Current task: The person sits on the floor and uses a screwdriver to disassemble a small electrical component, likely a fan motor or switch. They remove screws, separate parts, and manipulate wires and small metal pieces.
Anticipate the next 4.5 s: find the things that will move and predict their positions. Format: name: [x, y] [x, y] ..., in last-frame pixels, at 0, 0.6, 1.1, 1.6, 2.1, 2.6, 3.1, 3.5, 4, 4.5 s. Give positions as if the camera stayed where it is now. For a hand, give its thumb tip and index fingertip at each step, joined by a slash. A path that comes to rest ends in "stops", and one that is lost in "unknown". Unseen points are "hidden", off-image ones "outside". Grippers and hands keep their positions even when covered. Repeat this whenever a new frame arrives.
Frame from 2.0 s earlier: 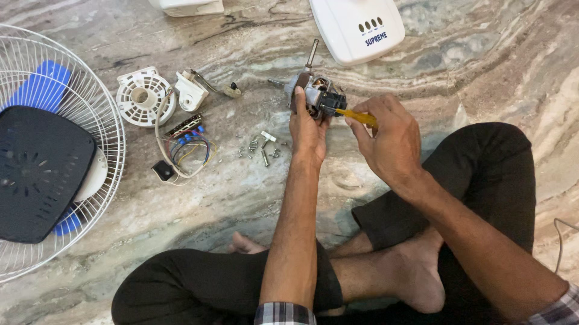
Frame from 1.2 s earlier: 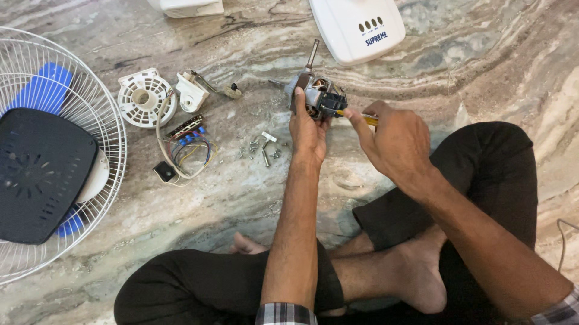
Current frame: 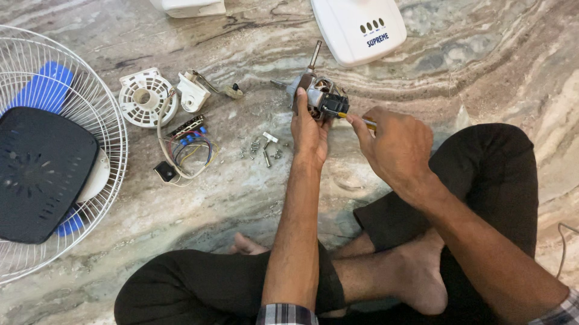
metal fan motor with black gearbox: [318, 95] [318, 96] [315, 94] [319, 96] [338, 97] [326, 101] stops
yellow screwdriver: [353, 118] [354, 101] [342, 100] [369, 97] [420, 125] [355, 135] [338, 144] stops
left hand: [300, 91]/[314, 91] [301, 92]/[316, 96] [305, 90]/[317, 94] [309, 88]/[321, 94] [309, 87]/[312, 94] [280, 119]/[267, 113] [306, 168]/[300, 157] stops
right hand: [352, 125]/[368, 124] [336, 120]/[358, 114] [330, 115]/[341, 103] [343, 114]/[356, 106] [378, 137]/[401, 138] [328, 150]/[345, 149] [315, 159]/[331, 160] stops

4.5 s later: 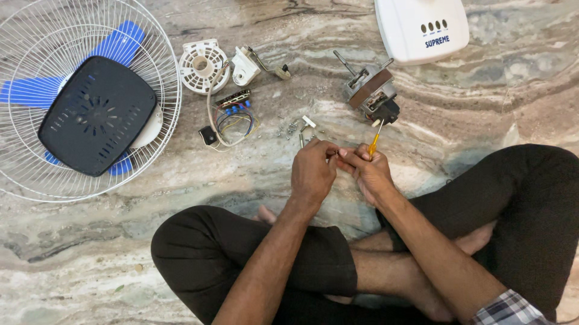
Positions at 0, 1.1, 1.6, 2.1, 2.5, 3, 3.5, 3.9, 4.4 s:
yellow screwdriver: [375, 143] [367, 144] [367, 146] [361, 147] [349, 147] [351, 149] [349, 151] [355, 141] [327, 115]
small metal screw: [335, 153] [318, 161] [320, 161] [320, 155] [321, 156] [324, 155] [325, 156] hidden hidden
left hand: [336, 156]/[336, 149] [318, 162]/[310, 157] [320, 168]/[313, 158] [318, 160]/[314, 155] [321, 158]/[316, 155] [324, 157]/[318, 154] [324, 157]/[318, 152] [316, 139]/[315, 137] [271, 105]/[273, 107]
right hand: [347, 152]/[364, 159] [344, 154]/[357, 161] [344, 153]/[355, 161] [338, 159]/[353, 164] [330, 160]/[343, 165] [330, 159]/[343, 163] [329, 161]/[339, 166] [332, 147]/[345, 154] [317, 129]/[322, 125]

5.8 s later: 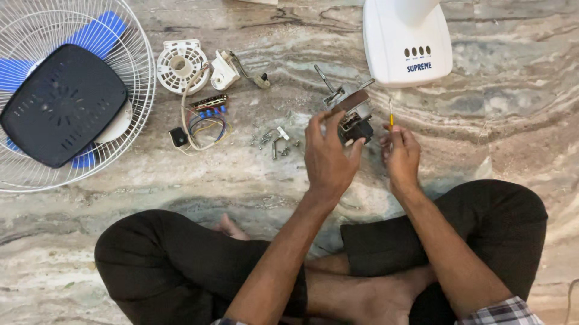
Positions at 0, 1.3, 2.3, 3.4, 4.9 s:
metal fan motor with black gearbox: [349, 110] [326, 88] stops
yellow screwdriver: [392, 122] [356, 125] [357, 125] [356, 130] [353, 133]
left hand: [364, 142]/[342, 112] [348, 129]/[328, 62] [348, 130]/[328, 62] [345, 131]/[330, 65] [346, 131]/[333, 69]
right hand: [396, 128]/[385, 128] [362, 131]/[348, 137] [357, 134]/[354, 132] [363, 134]/[352, 143] [362, 132]/[352, 150]

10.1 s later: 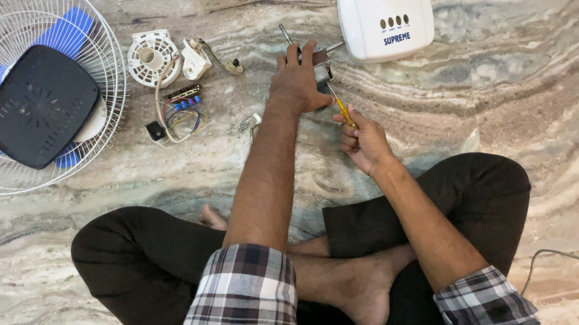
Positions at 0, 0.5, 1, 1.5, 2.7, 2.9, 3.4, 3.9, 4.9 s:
right hand: [354, 106]/[336, 120] [353, 105]/[337, 120] [347, 106]/[343, 118] [348, 104]/[345, 111] [347, 105]/[353, 110] [343, 106]/[355, 104] [347, 106]/[345, 117] [349, 104]/[349, 113] [350, 105]/[344, 118]

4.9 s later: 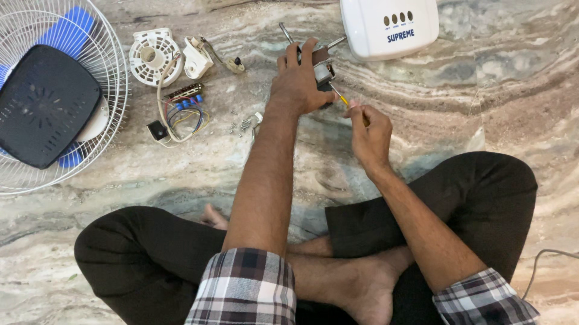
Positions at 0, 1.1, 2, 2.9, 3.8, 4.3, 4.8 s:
yellow screwdriver: [348, 105] [351, 106] [350, 107] [350, 106] [360, 101] [361, 93] [401, 84]
right hand: [353, 104]/[347, 117] [347, 109]/[356, 106] [345, 109]/[355, 108] [347, 105]/[351, 109] [360, 104]/[356, 108] [350, 96]/[354, 89] [393, 90]/[388, 82]

